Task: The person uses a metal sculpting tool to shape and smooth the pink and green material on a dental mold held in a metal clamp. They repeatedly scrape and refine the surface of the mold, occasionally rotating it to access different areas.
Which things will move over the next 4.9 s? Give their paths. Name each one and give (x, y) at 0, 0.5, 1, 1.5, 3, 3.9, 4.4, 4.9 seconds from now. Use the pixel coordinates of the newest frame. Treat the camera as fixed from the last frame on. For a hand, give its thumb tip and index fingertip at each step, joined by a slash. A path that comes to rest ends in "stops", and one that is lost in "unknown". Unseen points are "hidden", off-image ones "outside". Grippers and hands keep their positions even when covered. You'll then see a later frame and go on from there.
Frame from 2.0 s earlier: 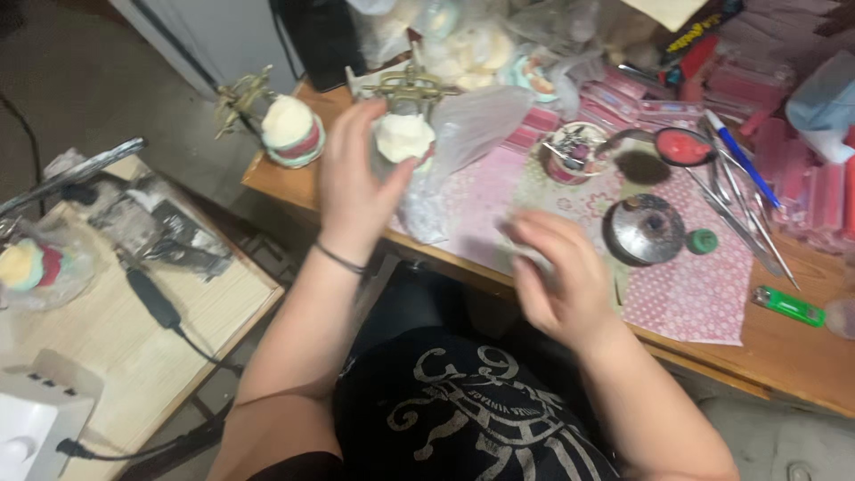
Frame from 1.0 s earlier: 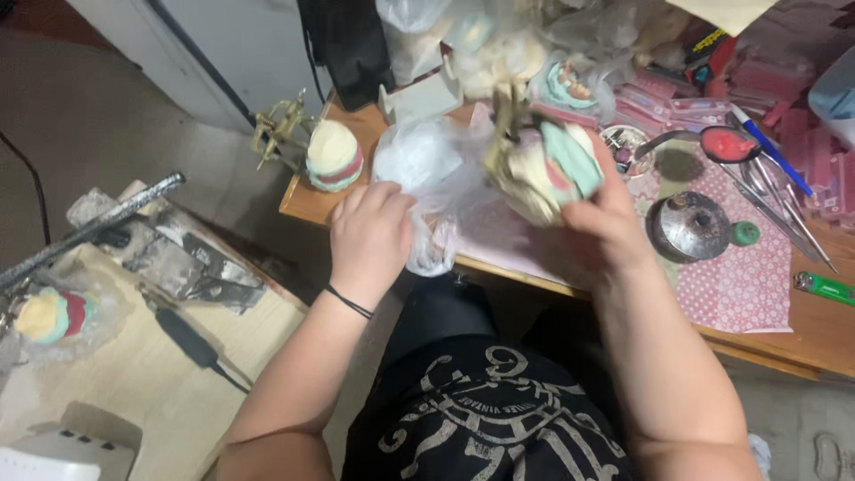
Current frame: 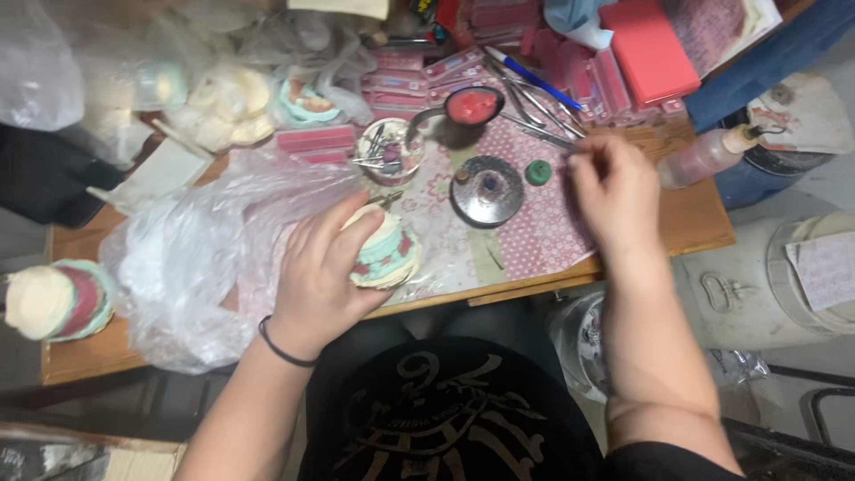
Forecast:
dental mold with green teeth and pink wax in a metal clamp: (379, 246) (385, 248) (384, 247) (381, 247) (355, 260) (355, 261) (359, 266) (363, 264)
metal sculpting tool: hidden (534, 132) (517, 131) (588, 185) (473, 267) (476, 280) (480, 250) (486, 255)
left hand: (400, 277)/(380, 212) (400, 272)/(374, 213) (409, 270)/(379, 213) (409, 281)/(373, 208) (397, 297)/(359, 234) (394, 292)/(355, 239) (406, 289)/(369, 246) (405, 288)/(372, 243)
right hand: (573, 158)/(580, 147) (578, 140)/(577, 129) (563, 151)/(568, 123) (562, 185)/(561, 185) (400, 271)/(428, 266) (402, 278)/(426, 279) (417, 262)/(443, 257) (415, 268)/(439, 267)

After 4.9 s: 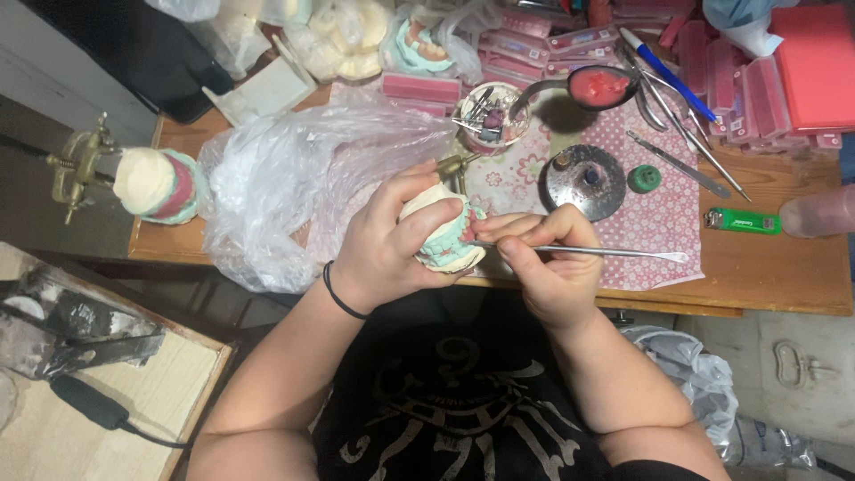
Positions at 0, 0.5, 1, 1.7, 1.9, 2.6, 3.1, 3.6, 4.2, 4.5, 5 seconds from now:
metal sculpting tool: (577, 250) (584, 204) (579, 196) (562, 173) (554, 165) (563, 169) (582, 226) (580, 239) (566, 257) (562, 260) (561, 271)
left hand: (477, 261)/(461, 205) (474, 270)/(466, 217) (472, 269)/(463, 220) (467, 263)/(456, 209) (466, 266)/(455, 211) (469, 270)/(459, 220) (474, 268)/(463, 214) (474, 270)/(484, 220) stops
right hand: (496, 243)/(521, 249) (486, 236)/(514, 235) (485, 231)/(510, 233) (492, 212)/(514, 199) (485, 216)/(509, 193) (494, 212)/(519, 195) (495, 222)/(518, 221) (513, 219)/(539, 221) (498, 224)/(522, 231) (499, 226)/(521, 238) (498, 227)/(521, 246)

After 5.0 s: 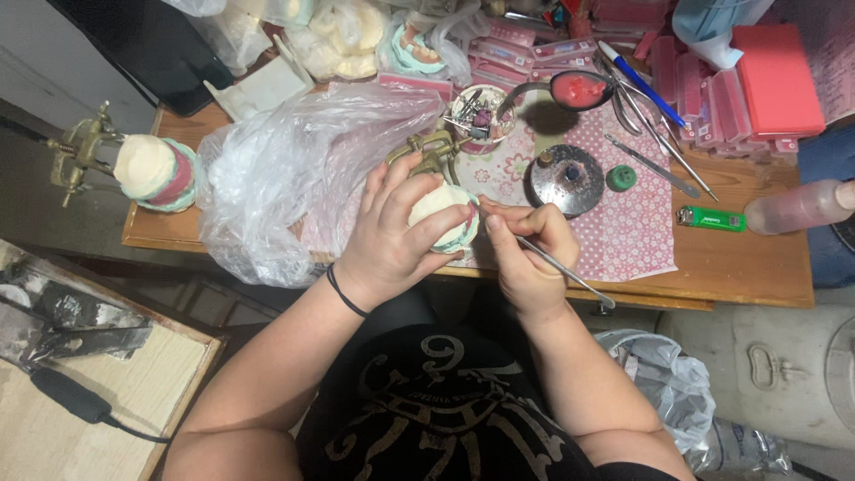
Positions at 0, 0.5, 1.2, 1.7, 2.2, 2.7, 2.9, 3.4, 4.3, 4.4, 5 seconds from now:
metal sculpting tool: (545, 257) (540, 267) (547, 189) (556, 169) (559, 216) (563, 237) (560, 242) (570, 236) (542, 277) (540, 263) (559, 238)
left hand: (466, 250)/(471, 210) (470, 247)/(472, 207) (461, 237)/(451, 193) (464, 239)/(462, 200) (464, 239)/(470, 203) (470, 250)/(483, 214) (470, 250)/(485, 213) stops
right hand: (487, 216)/(508, 234) (488, 221)/(505, 241) (495, 186)/(514, 188) (482, 177)/(504, 182) (489, 202)/(507, 210) (498, 211)/(517, 220) (496, 216)/(514, 225) (507, 215)/(524, 220) (492, 237)/(506, 244) (495, 238)/(508, 245) (505, 213)/(525, 220)

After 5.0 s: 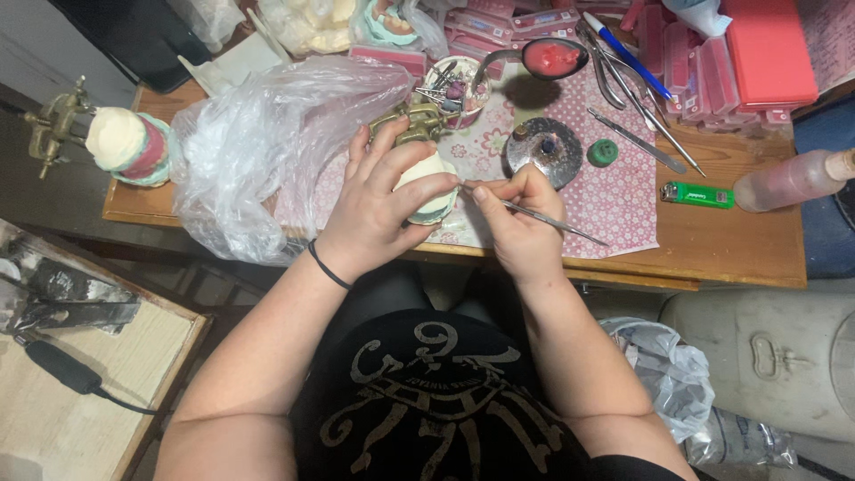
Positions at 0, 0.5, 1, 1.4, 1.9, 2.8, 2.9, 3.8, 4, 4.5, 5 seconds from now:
dental mold with green teeth and pink wax in a metal clamp: (425, 176) (421, 164) (400, 143) (393, 151) (399, 156) (405, 160) (396, 157) (412, 169) (436, 168) (452, 174) (449, 175)
metal sculpting tool: (534, 215) (540, 215) (535, 208) (667, 139) (620, 191) (620, 191) (620, 191) (607, 180) (602, 180) (569, 235) (527, 266)
left hand: (439, 219)/(454, 181) (439, 211)/(428, 143) (426, 186)/(385, 101) (424, 187)/(381, 112) (426, 188)/(390, 123) (420, 199)/(386, 128) (411, 188)/(380, 128) (409, 209)/(387, 142) (430, 215)/(425, 136) (431, 226)/(453, 153) (439, 210)/(447, 166)
right hand: (479, 189)/(500, 196) (479, 197)/(507, 198) (487, 192)/(508, 201) (650, 176)/(662, 178) (439, 225)/(429, 204) (750, 353)/(740, 318) (771, 379)/(748, 356) (633, 204)/(634, 195) (630, 207)/(638, 187) (511, 228)/(529, 224) (476, 240)/(498, 247)

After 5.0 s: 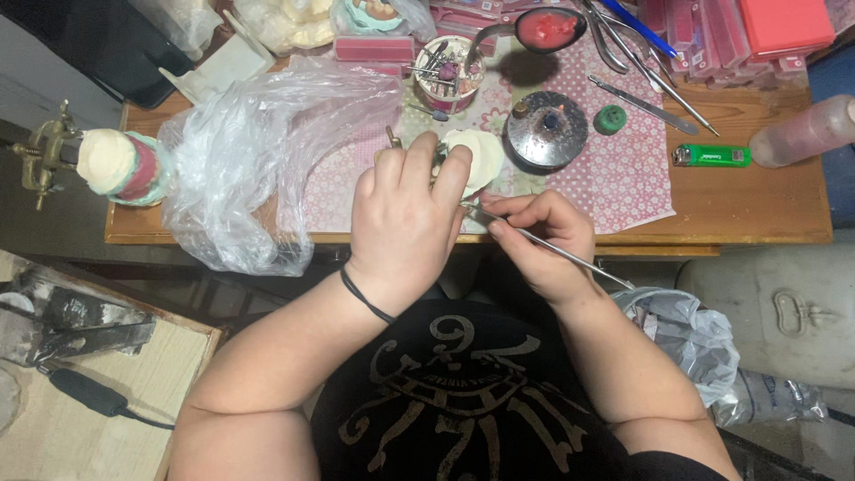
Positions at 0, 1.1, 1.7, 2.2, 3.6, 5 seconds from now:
metal sculpting tool: (550, 247) (545, 248) (557, 248) (563, 222) (559, 236) (565, 228)
left hand: (453, 199)/(458, 153) (464, 183)/(477, 140) (465, 179)/(480, 142) (467, 185)/(477, 141) (466, 185)/(480, 144) (472, 181)/(479, 145)
right hand: (494, 226)/(517, 231) (493, 218)/(515, 231) (500, 213)/(519, 233) (500, 211)/(527, 216) (500, 213)/(525, 225) (500, 201)/(522, 211)

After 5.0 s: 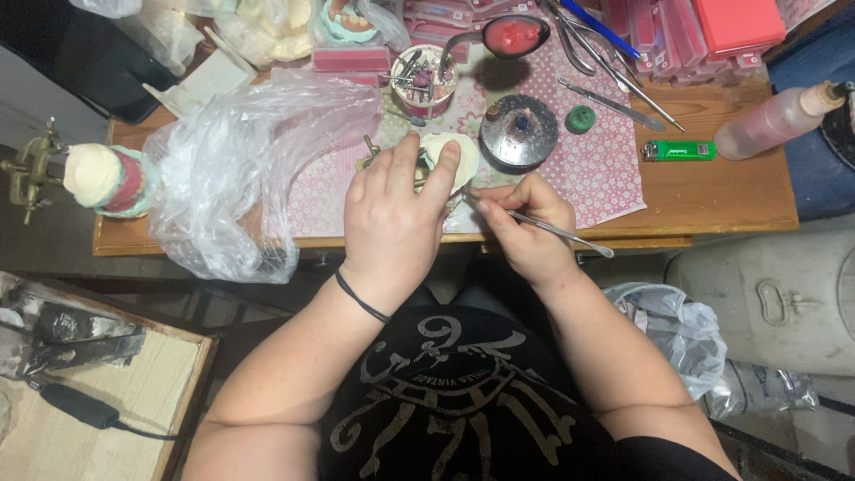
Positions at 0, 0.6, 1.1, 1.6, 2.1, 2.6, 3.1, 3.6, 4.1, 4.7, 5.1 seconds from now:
dental mold with green teeth and pink wax in a metal clamp: (440, 162) (439, 161) (445, 161) (429, 146) (429, 138) (429, 143) (433, 146) (435, 147) (432, 148) stops
metal sculpting tool: (540, 224) (522, 248) (527, 235) (548, 202) (518, 205) (502, 220) (503, 228) (504, 239) (514, 165) (531, 171) (532, 159)
left hand: (447, 182)/(452, 147) (448, 181)/(452, 148) (451, 216)/(449, 145) (434, 200)/(422, 112) (437, 192)/(426, 93) (430, 198)/(425, 98) (428, 197)/(429, 97) (431, 194)/(430, 96) (431, 201)/(430, 101) (423, 199)/(431, 108) (421, 200)/(434, 109)
right hand: (478, 201)/(499, 210) (468, 220)/(489, 232) (480, 203)/(495, 213) (484, 186)/(501, 178) (465, 167)/(487, 177) (455, 171)/(472, 188) (459, 175)/(474, 197) (462, 187)/(475, 210) (477, 170)/(509, 156) (458, 176)/(476, 171) (458, 173)/(475, 170)

